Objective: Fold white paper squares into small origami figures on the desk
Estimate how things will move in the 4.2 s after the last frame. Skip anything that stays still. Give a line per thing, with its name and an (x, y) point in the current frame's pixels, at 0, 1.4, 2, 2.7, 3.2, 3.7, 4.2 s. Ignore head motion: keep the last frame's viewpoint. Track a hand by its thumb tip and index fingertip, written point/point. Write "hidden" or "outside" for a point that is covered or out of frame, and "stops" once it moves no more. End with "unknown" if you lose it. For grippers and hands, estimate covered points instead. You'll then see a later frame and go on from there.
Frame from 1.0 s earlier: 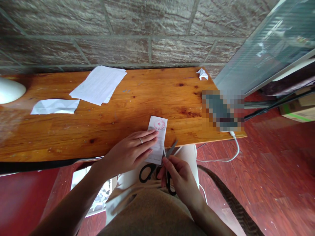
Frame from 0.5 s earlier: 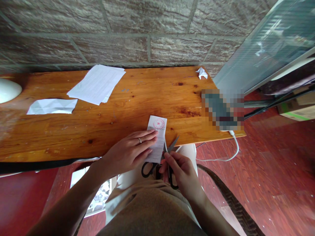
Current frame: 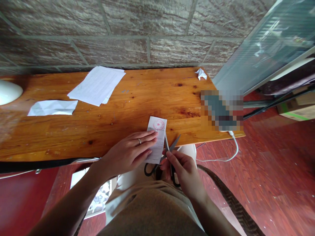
black-handled scissors: (168, 154) (171, 157) (172, 154) (183, 152) (185, 149) (178, 100) (176, 94)
folded white paper square: hidden (147, 165) (149, 165) (150, 165) (146, 169) (131, 161) (129, 132)
paper strip with red stamp: (156, 139) (160, 149) (160, 148) (160, 147) (160, 151) (147, 141) (141, 120)
left hand: (150, 152)/(160, 142) (156, 150)/(166, 142) (157, 150)/(167, 142) (156, 150)/(167, 142) (155, 179)/(167, 150) (138, 164)/(147, 143) (132, 143)/(135, 127)
right hand: (167, 151)/(165, 165) (173, 159)/(168, 169) (172, 155)/(169, 167) (185, 152)/(180, 160) (188, 146)/(184, 153) (180, 98)/(180, 104) (161, 95)/(162, 92)

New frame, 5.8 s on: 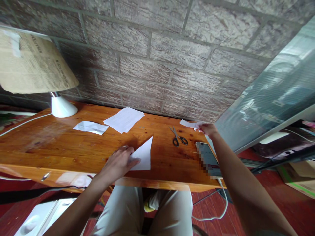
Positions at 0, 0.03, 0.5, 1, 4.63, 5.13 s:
black-handled scissors: (178, 137) (178, 137) (178, 137) (178, 137) (174, 137) (110, 135)
folded white paper square: (142, 157) (143, 155) (91, 128) (17, 142) (149, 103) (155, 99)
paper strip with red stamp: (191, 124) (190, 124) (141, 119) (88, 126) (69, 132) (69, 132)
left hand: (139, 157)/(133, 156) (139, 156)/(134, 156) (97, 137)/(98, 135) (38, 145)/(37, 142) (153, 110)/(153, 111) (157, 107)/(160, 110)
right hand: (196, 124)/(198, 127) (196, 124)/(198, 127) (154, 118)/(152, 118) (96, 127)/(100, 119) (173, 142)/(172, 136) (121, 143)/(116, 138)

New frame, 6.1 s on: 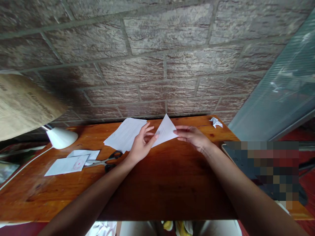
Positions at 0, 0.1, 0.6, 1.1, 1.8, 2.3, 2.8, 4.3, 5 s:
folded white paper square: (165, 131) (162, 131) (162, 131) (157, 133) (164, 138) (163, 142) (166, 155) (153, 138) (157, 144)
left hand: (157, 135)/(152, 124) (160, 139)/(155, 125) (161, 143)/(157, 125) (154, 134)/(152, 130) (159, 141)/(158, 134) (153, 139)/(153, 133) (157, 144)/(153, 148) (145, 127)/(151, 127) (159, 135)/(158, 129)
right hand: (174, 133)/(174, 128) (171, 135)/(170, 130) (168, 135)/(168, 132) (167, 141)/(164, 136) (165, 141)/(163, 133) (170, 138)/(168, 134) (164, 148)/(161, 145) (160, 143)/(155, 145) (162, 142)/(159, 144)

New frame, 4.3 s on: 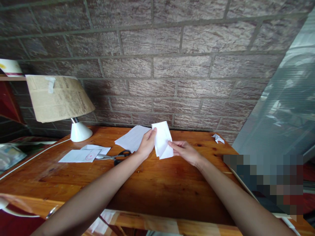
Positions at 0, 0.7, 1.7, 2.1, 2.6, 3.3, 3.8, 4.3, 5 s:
folded white paper square: (162, 140) (165, 145) (167, 144) (164, 143) (168, 146) (172, 142) (170, 142) (165, 138) (167, 142)
left hand: (158, 128)/(161, 131) (168, 136)/(167, 134) (169, 135)/(170, 137) (165, 136)/(164, 142) (167, 136)/(166, 145) (171, 139)/(168, 147) (165, 139)/(162, 147) (162, 134)/(161, 143) (163, 134)/(162, 144)
right hand: (169, 143)/(163, 147) (171, 141)/(167, 146) (177, 130)/(174, 131) (174, 131)/(171, 131) (174, 135)/(170, 134) (179, 130)/(176, 130) (181, 127)/(175, 129) (168, 144)/(165, 144) (170, 144)/(165, 144)

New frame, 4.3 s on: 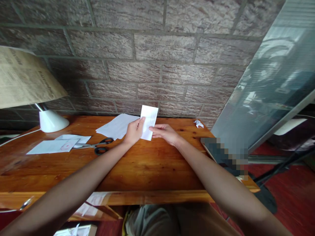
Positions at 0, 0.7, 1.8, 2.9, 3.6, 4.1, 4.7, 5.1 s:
folded white paper square: (148, 123) (150, 126) (145, 128) (151, 116) (150, 115) (153, 113) (153, 113) (157, 123)
left hand: (145, 118)/(145, 128) (145, 118)/(145, 129) (144, 117)/(141, 122) (146, 124)/(147, 123) (146, 122)/(148, 122) (147, 124)/(148, 125) (147, 124)/(148, 126) (151, 132)/(152, 134)
right hand: (150, 128)/(148, 128) (152, 128)/(148, 128) (145, 139)/(143, 135) (149, 132)/(149, 128) (149, 132)/(150, 129) (150, 129)/(151, 129) (152, 131)/(154, 131) (158, 123)/(157, 123)

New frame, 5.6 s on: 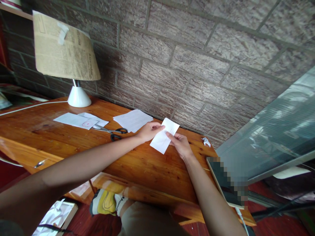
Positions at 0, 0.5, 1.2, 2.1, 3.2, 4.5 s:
left hand: (165, 127)/(163, 131) (167, 127)/(165, 133) (167, 129)/(167, 132) (167, 127)/(168, 127) (163, 123)/(164, 123) (163, 123)/(165, 123)
right hand: (166, 133)/(164, 132) (175, 129)/(173, 128) (174, 129)/(174, 131) (175, 128)/(174, 128) (165, 133)/(163, 133) (167, 132)/(164, 133)

